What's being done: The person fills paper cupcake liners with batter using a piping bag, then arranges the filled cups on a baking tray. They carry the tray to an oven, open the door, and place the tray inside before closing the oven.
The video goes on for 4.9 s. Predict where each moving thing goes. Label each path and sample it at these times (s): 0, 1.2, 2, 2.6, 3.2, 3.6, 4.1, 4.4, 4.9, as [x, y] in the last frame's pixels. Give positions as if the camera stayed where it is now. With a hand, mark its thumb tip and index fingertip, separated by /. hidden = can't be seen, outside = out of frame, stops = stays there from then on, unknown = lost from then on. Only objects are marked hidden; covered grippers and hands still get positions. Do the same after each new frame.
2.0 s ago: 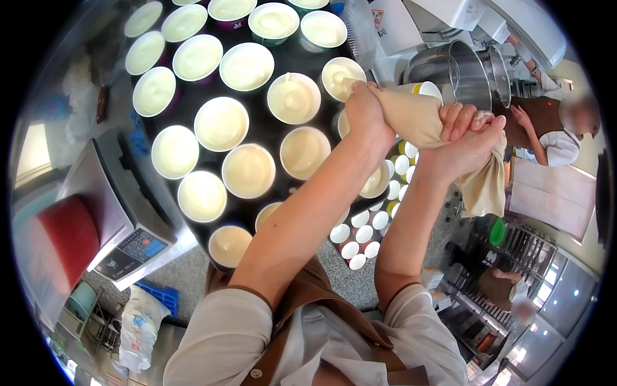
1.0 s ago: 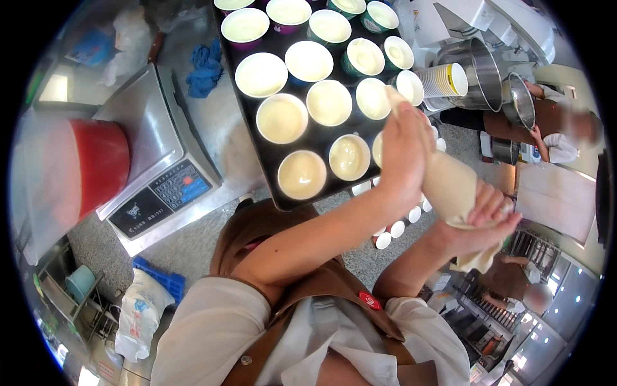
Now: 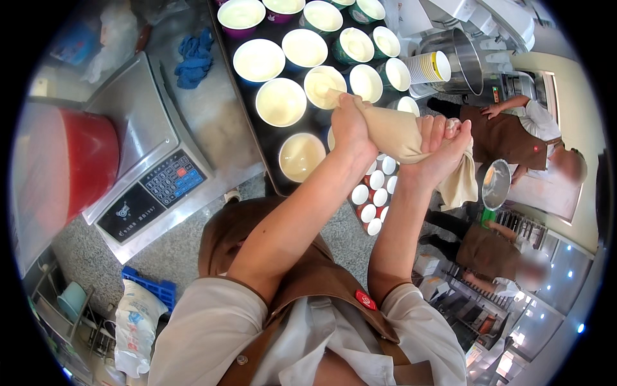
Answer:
beige cloth piping bag: [397, 132] [359, 143] [383, 164] [376, 164] [366, 152] [382, 221] [370, 257] [359, 259] [350, 262]
left hand: [348, 93]/[360, 97] [295, 103]/[318, 106] [322, 104]/[340, 111] [318, 106]/[335, 116] [302, 88]/[322, 97] [344, 132]/[361, 149] [357, 172]/[366, 190] [343, 176]/[352, 194] [339, 192]/[344, 205]
right hand: [469, 121]/[451, 136] [443, 113]/[418, 135] [477, 145]/[455, 172] [469, 150]/[443, 168] [476, 140]/[444, 158] [471, 234]/[440, 246] [440, 272]/[413, 282] [432, 271]/[405, 280] [413, 277]/[391, 284]

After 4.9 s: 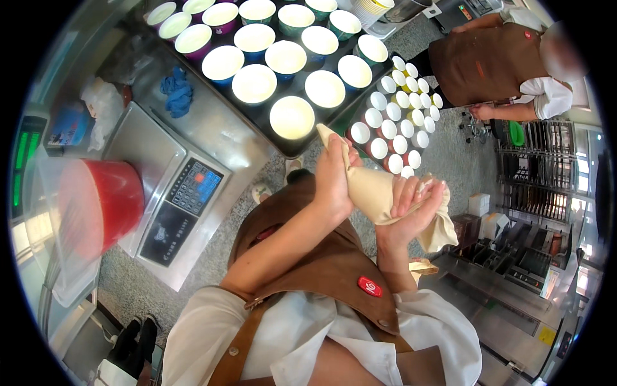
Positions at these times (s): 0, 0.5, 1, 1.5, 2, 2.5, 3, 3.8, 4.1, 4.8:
beige cloth piping bag: [374, 193] [381, 171] [405, 174] [402, 175] [411, 205] [407, 183] [399, 163] [420, 129] [409, 116] [426, 122]
left hand: [337, 133]/[348, 144] [339, 118]/[348, 127] [374, 121]/[379, 132] [369, 122]/[376, 133] [398, 156]/[401, 167] [384, 147]/[389, 155] [378, 135]/[383, 142] [376, 75]/[392, 87] [360, 73]/[377, 80] [380, 71]/[395, 81]
right hand: [443, 182]/[423, 198] [445, 153]/[428, 168] [458, 164]/[443, 174] [456, 165]/[441, 178] [461, 211]/[443, 218] [444, 178]/[432, 186] [430, 153]/[421, 163] [467, 128]/[452, 136] [460, 110]/[444, 121] [481, 124]/[464, 129]

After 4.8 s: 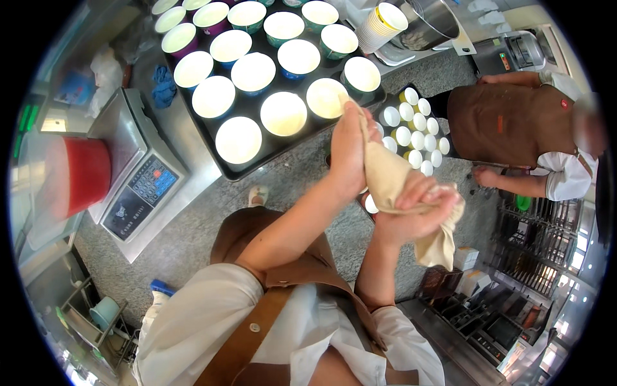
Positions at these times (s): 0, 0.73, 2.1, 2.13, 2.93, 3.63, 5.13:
beige cloth piping bag: [386, 176] [374, 195] [352, 193] stops
left hand: [350, 102]/[367, 117] [361, 162]/[368, 172] [343, 165]/[348, 177] [343, 164]/[349, 177] [343, 166]/[348, 174] [344, 166]/[349, 176] [350, 171]/[350, 178]
right hand: [458, 195]/[431, 196] [424, 207]/[402, 205] [388, 182]/[375, 190] [388, 182]/[375, 190] [387, 182]/[375, 191] [381, 186]/[368, 194] [369, 189]/[364, 185]

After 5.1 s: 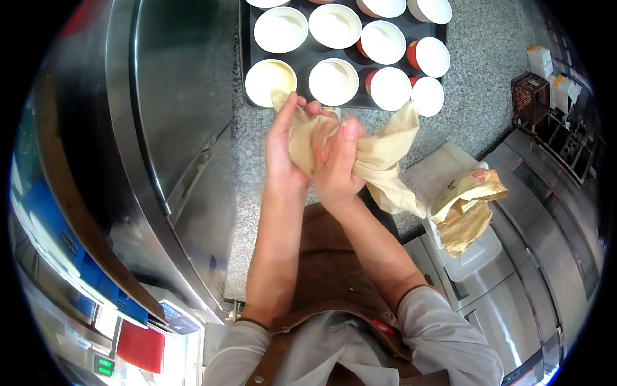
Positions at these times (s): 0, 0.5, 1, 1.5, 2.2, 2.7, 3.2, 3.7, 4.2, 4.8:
beige cloth piping bag: [310, 145] [305, 145] [314, 140] [329, 147] [403, 136] [396, 133] [397, 145] [462, 187] [453, 188] [457, 172]
left hand: [288, 94]/[300, 105] [290, 85]/[300, 94] [290, 88]/[305, 90] [300, 89]/[317, 91] [420, 162]/[378, 91] [534, 223]/[540, 202] [564, 305]/[566, 287] unknown
right hand: [337, 123]/[320, 122] [351, 120]/[341, 160] [345, 104]/[343, 149] [389, 126]/[367, 163] [485, 145]/[446, 161] [427, 142]/[422, 165] [441, 138]/[439, 141] [570, 286]/[600, 193] [556, 226]/[499, 189] [446, 100]/[402, 113]

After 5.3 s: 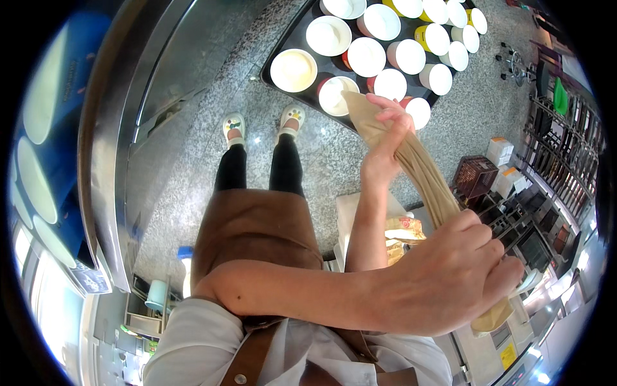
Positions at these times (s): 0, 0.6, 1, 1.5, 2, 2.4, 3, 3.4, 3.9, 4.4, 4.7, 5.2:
beige cloth piping bag: [425, 177] [415, 179] [414, 185] [410, 187] [409, 185] [406, 190] [404, 192] [407, 197] [403, 197] [395, 198] [399, 203] [374, 191]
left hand: [498, 284]/[493, 277] [489, 294]/[484, 286] [483, 308]/[483, 294] [485, 311]/[481, 303] [492, 313]/[484, 303] [490, 317]/[482, 306] [481, 323]/[477, 310] [477, 327]/[473, 320] [463, 320]/[466, 309] [455, 315]/[458, 304] [452, 329]/[454, 320] [438, 347]/[443, 337]
right hand: [407, 115]/[380, 119] [389, 104]/[364, 112] [384, 106]/[361, 114] [382, 101]/[360, 111] [379, 95]/[353, 98] [369, 96]/[358, 77] [358, 94]/[363, 73] [364, 98]/[365, 102] [362, 101]/[350, 112] [356, 103]/[346, 113] [360, 105]/[355, 115] [318, 74]/[321, 96]

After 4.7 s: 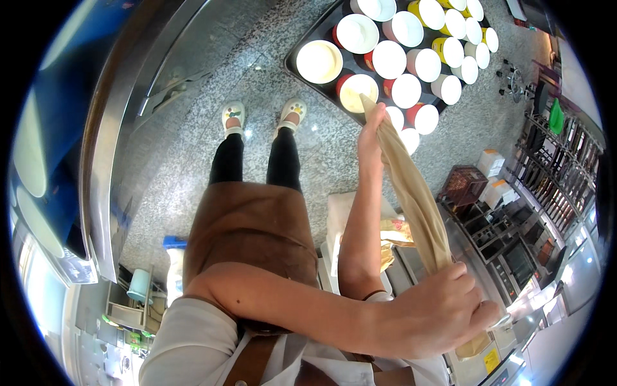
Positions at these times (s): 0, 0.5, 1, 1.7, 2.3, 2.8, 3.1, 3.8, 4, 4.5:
beige cloth piping bag: [417, 201] [405, 185] [401, 186] [409, 197] [419, 201] [413, 234] [398, 239] [364, 220] [362, 212] [353, 208]
left hand: [470, 317]/[472, 309] [464, 332]/[471, 321] [462, 335]/[463, 327] [465, 311]/[465, 304] [476, 322]/[483, 310] [440, 340]/[456, 327] [414, 347]/[430, 338] [374, 343]/[389, 330] [371, 337]/[386, 324] [370, 330]/[379, 317]
right hand: [378, 104]/[369, 114] [347, 68]/[344, 90] [356, 71]/[347, 82] [375, 102]/[367, 113] [368, 114]/[369, 120] [418, 195]/[399, 201] [399, 166]/[405, 171] [374, 117]/[375, 121] [377, 110]/[374, 112] [368, 103]/[362, 103]

